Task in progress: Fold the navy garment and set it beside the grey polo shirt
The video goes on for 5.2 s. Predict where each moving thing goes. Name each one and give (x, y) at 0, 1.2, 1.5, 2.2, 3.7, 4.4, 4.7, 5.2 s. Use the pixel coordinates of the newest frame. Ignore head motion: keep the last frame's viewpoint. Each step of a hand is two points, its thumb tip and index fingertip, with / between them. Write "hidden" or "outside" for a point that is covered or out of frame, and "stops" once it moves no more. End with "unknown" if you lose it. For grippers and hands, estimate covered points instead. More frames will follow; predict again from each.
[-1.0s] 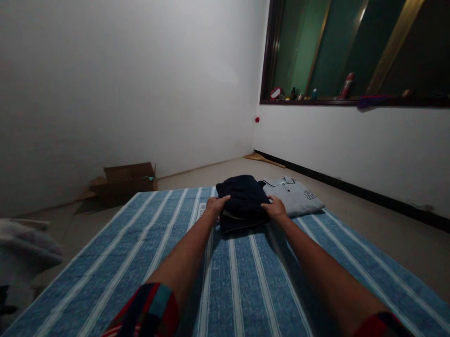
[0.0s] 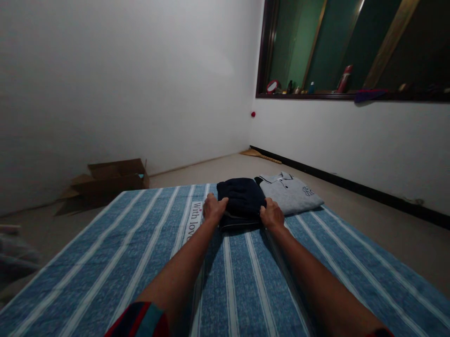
folded navy garment: (240, 201) (245, 200) (244, 199) (246, 212) stops
right hand: (263, 206)/(263, 200) (239, 214)/(241, 203) (239, 214)/(242, 204) (237, 253)/(238, 237) outside outside outside outside

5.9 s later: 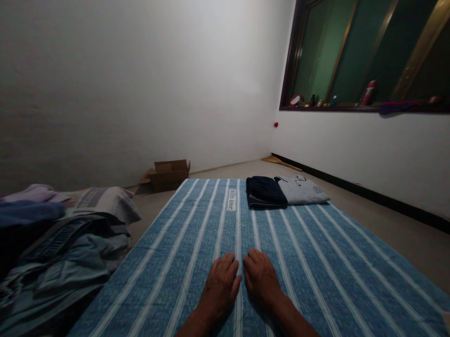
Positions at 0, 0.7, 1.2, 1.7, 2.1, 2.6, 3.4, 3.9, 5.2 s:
left hand: (236, 277)/(240, 265) (236, 277)/(240, 265) (240, 286)/(242, 272) (229, 301)/(230, 292) (184, 304)/(189, 293) (124, 309)/(132, 295) (36, 324)/(41, 311) outside outside
right hand: (249, 269)/(243, 266) (249, 268)/(243, 266) (251, 274)/(245, 269) (250, 280)/(247, 271) stops

